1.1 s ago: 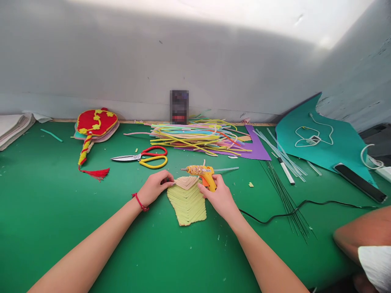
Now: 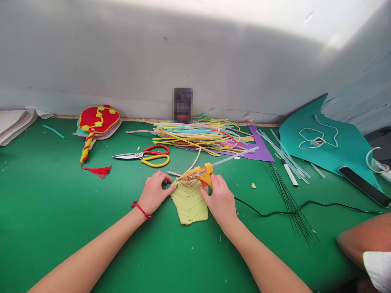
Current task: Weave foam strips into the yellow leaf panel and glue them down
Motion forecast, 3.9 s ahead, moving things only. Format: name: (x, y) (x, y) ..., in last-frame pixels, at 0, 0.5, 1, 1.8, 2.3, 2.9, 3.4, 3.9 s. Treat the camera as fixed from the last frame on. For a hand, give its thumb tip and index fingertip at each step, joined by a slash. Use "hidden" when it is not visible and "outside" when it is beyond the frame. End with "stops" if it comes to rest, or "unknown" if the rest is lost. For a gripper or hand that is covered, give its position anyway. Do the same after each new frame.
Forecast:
orange hot glue gun: (202, 173) (200, 174) (202, 174) (208, 175) (212, 177) (216, 175) (220, 174) (221, 173)
right hand: (204, 185)/(208, 175) (204, 185)/(207, 175) (208, 187)/(209, 176) (215, 190)/(214, 179) (221, 191)/(218, 180) (223, 191)/(223, 180) (226, 189)/(227, 178) (227, 188)/(227, 178)

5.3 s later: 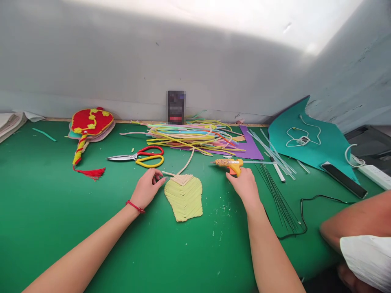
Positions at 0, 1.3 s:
pale pink strip: (183, 169) (189, 182)
left hand: (165, 178)/(163, 177) (171, 179)/(171, 181)
right hand: (228, 173)/(235, 172) (212, 169)/(209, 168)

